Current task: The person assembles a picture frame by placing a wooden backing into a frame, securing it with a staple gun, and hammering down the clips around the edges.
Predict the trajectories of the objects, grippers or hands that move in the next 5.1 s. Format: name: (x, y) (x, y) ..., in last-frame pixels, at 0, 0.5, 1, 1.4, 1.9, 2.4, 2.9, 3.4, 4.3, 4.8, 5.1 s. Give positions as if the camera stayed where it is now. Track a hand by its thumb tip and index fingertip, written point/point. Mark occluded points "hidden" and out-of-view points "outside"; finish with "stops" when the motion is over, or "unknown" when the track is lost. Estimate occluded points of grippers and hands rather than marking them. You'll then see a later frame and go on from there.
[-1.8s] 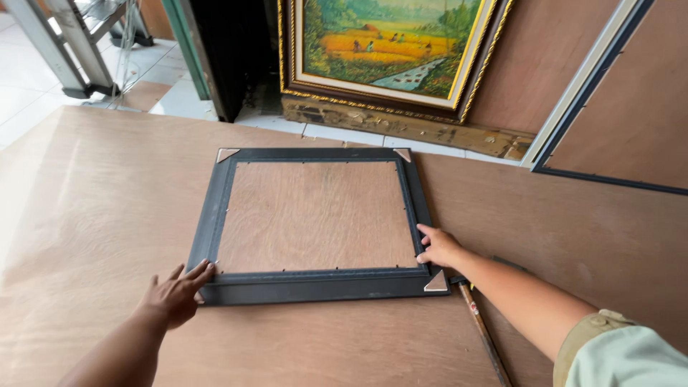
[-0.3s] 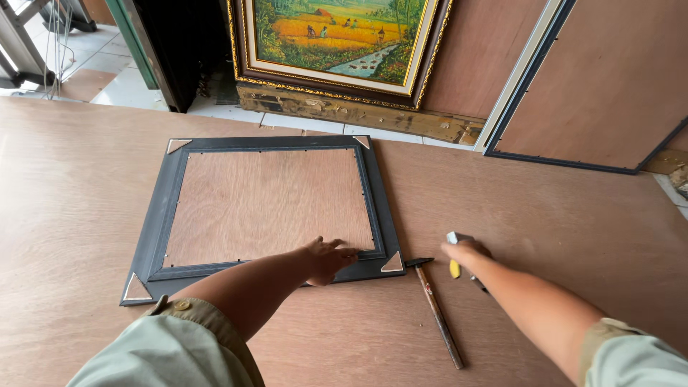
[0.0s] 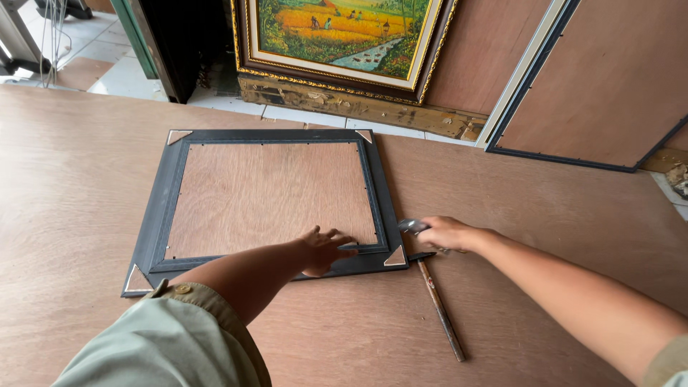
black picture frame with plywood backing: (271, 202) (274, 201) (273, 202) (273, 201) (277, 199) (279, 197) (277, 198) (279, 198) (294, 200) stops
metal staple gun with yellow handle: (419, 230) (390, 253) (389, 255) (391, 249) (302, 248) (292, 259) (291, 263) (303, 247) (217, 285) stops
left hand: (328, 274)/(356, 259) (328, 272)/(355, 260) (331, 277)/(355, 261) (321, 277)/(346, 261) (238, 291)/(267, 270) (247, 282)/(270, 267) (247, 280)/(268, 268) (215, 274)/(225, 254) (210, 286)/(183, 280) stops
right hand: (417, 249)/(420, 247) (383, 275)/(400, 267) (381, 272)/(399, 264) (380, 271)/(394, 265) (299, 268)/(317, 266) (284, 281)/(309, 276) (283, 282)/(310, 268) (291, 269)/(304, 266) (221, 301)/(245, 297) (212, 307)/(243, 291) (206, 302)/(242, 292)

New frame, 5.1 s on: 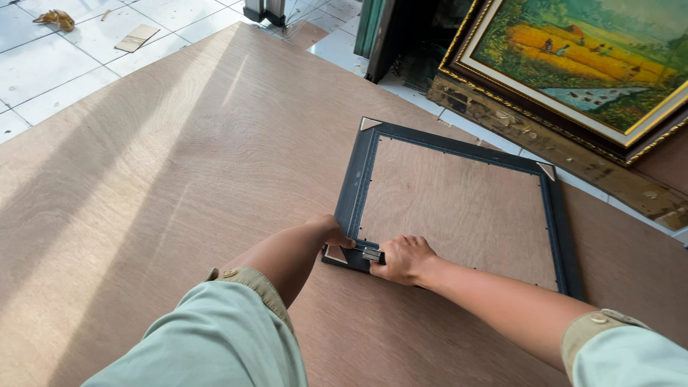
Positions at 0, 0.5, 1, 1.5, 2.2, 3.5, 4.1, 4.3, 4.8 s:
black picture frame with plywood backing: (456, 209) (469, 208) (469, 208) (469, 208) (478, 248) (509, 266) stops
metal staple gun with yellow handle: (374, 256) (466, 224) (445, 191) (414, 199) (442, 265) (483, 381) (479, 376) (487, 374) (455, 288)
left hand: (362, 255)/(334, 238) (345, 209)/(341, 200) (425, 170)/(422, 161) (331, 201)/(323, 201) (389, 309)/(396, 296) (423, 331)/(458, 357) (421, 332)/(458, 358) (419, 325)/(458, 350) (393, 262)/(417, 250)
right hand: (364, 268)/(392, 274) (436, 229)/(431, 231) (424, 174)/(416, 182) (412, 182)/(406, 197) (448, 260)/(438, 269) outside outside outside (453, 319)/(458, 322)

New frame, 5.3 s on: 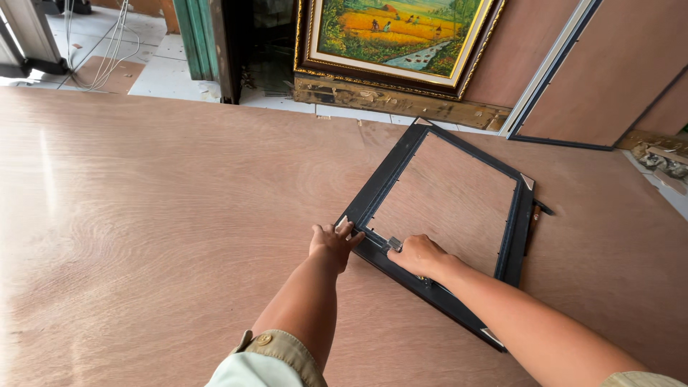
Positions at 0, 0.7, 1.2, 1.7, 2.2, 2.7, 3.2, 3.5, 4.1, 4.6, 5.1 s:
black picture frame with plywood backing: (444, 213) (446, 211) (448, 216) (456, 214) (454, 212) (432, 205) (440, 212) (451, 199) (501, 81) (517, 103) (439, 182)
metal staple gun with yellow handle: (400, 249) (389, 249) (491, 253) (584, 327) (575, 320) stops
left hand: (338, 268)/(363, 240) (341, 271)/(363, 242) (356, 244)/(371, 228) (481, 249)/(472, 218) (396, 205)/(363, 197) (358, 187)/(326, 186) (359, 181)/(338, 202) (370, 154)/(337, 183) (348, 115)/(349, 159) (250, 82)/(270, 120) (269, 172)/(253, 224)
right hand: (387, 259)/(407, 271) (382, 264)/(406, 269) (459, 259)/(470, 269) (552, 310)/(567, 316) (517, 253)/(518, 269) (511, 243)/(492, 263) (537, 233)/(529, 248) (551, 204)/(532, 225) (623, 153)/outside (671, 151)/(618, 190) (569, 176)/(556, 192)

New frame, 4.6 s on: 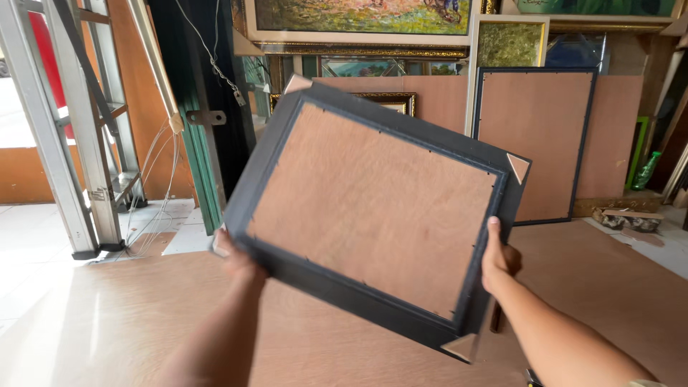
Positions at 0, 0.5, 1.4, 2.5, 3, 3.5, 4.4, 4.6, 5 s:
black picture frame with plywood backing: (371, 210) (358, 269) (341, 308) (339, 314) stops
metal staple gun with yellow handle: (533, 379) (533, 379) hidden (545, 384) (463, 333) (446, 346) (447, 348) (445, 348) (457, 346)
left hand: (216, 230)/(239, 249) (239, 283)/(233, 328) (254, 345)/(237, 375) (403, 369)/(413, 355) (379, 385)/(395, 362) (381, 386)/(393, 364) (392, 386)/(396, 371) outside/(397, 371) (359, 385)/(373, 370)
right hand: (494, 216)/(493, 249) (463, 247)/(474, 262) (423, 288)/(430, 293) outside (480, 357)/(478, 359) (446, 368)/(454, 364) (448, 367)/(461, 363) (444, 369)/(458, 362) (473, 369)/(478, 368)

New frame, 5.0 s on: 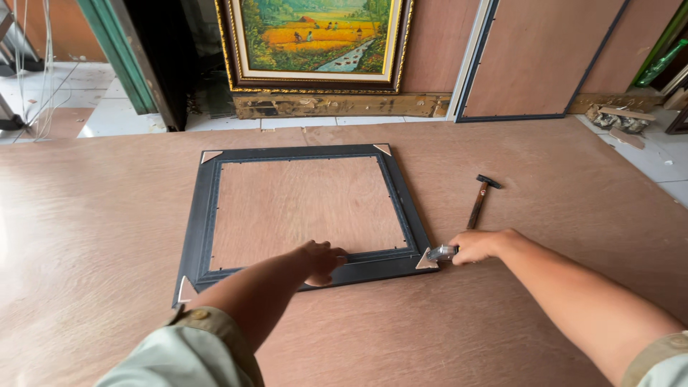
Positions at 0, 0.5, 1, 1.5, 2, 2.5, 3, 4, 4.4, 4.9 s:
metal staple gun with yellow handle: (443, 254) (298, 273) (262, 280) (263, 282) (254, 279) (98, 306) (117, 298) (392, 279) (516, 300) (515, 297)
left hand: (330, 284)/(345, 268) (275, 284)/(304, 270) (274, 287)/(304, 271) (278, 284)/(304, 272) (233, 279)/(255, 273) (179, 298)/(222, 276) (191, 285)/(229, 269) (240, 245)/(271, 237) (359, 243)/(385, 229) (299, 233)/(295, 202)
right hand: (452, 272)/(456, 269) (337, 277)/(354, 269) (323, 284)/(340, 277) (318, 286)/(341, 274) (335, 273)/(349, 268) (220, 285)/(247, 285) (221, 286)/(252, 282) (414, 284)/(420, 276) (489, 325)/(502, 289) (411, 225)/(435, 226)

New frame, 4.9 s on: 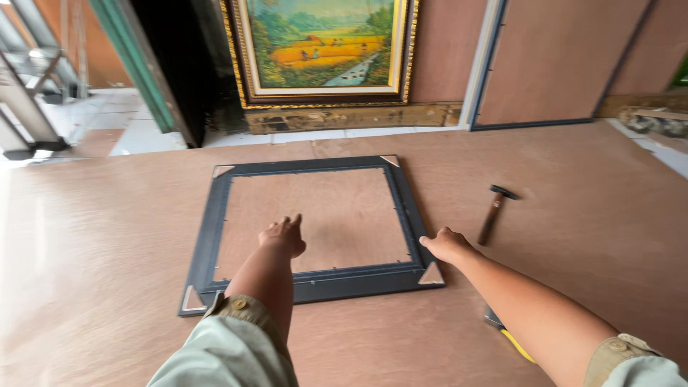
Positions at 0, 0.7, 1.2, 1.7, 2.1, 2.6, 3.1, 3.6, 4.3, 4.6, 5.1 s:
black picture frame with plywood backing: (312, 224) (316, 224) (312, 150) (328, 104) (330, 110) (322, 130) (324, 128) (315, 129) (340, 205) (337, 234) (332, 234)
left hand: (304, 249)/(301, 218) (206, 245)/(198, 256) (172, 162)/(166, 199) (170, 126)/(169, 162) (153, 104)/(145, 143) (132, 115)/(113, 164) (227, 17)/(214, 56) (225, 10)/(203, 67) (234, 188)/(234, 211) (258, 213)/(246, 245) (258, 216)/(245, 231)
right hand: (415, 242)/(443, 243) (419, 220)/(434, 244) (451, 136)/(454, 179) (523, 65)/(511, 110) (535, 63)/(520, 110) (513, 68)/(504, 113) (522, 74)/(514, 101) (387, 199)/(393, 218) (419, 182)/(427, 180) (413, 194)/(421, 205) (407, 206)/(417, 204)

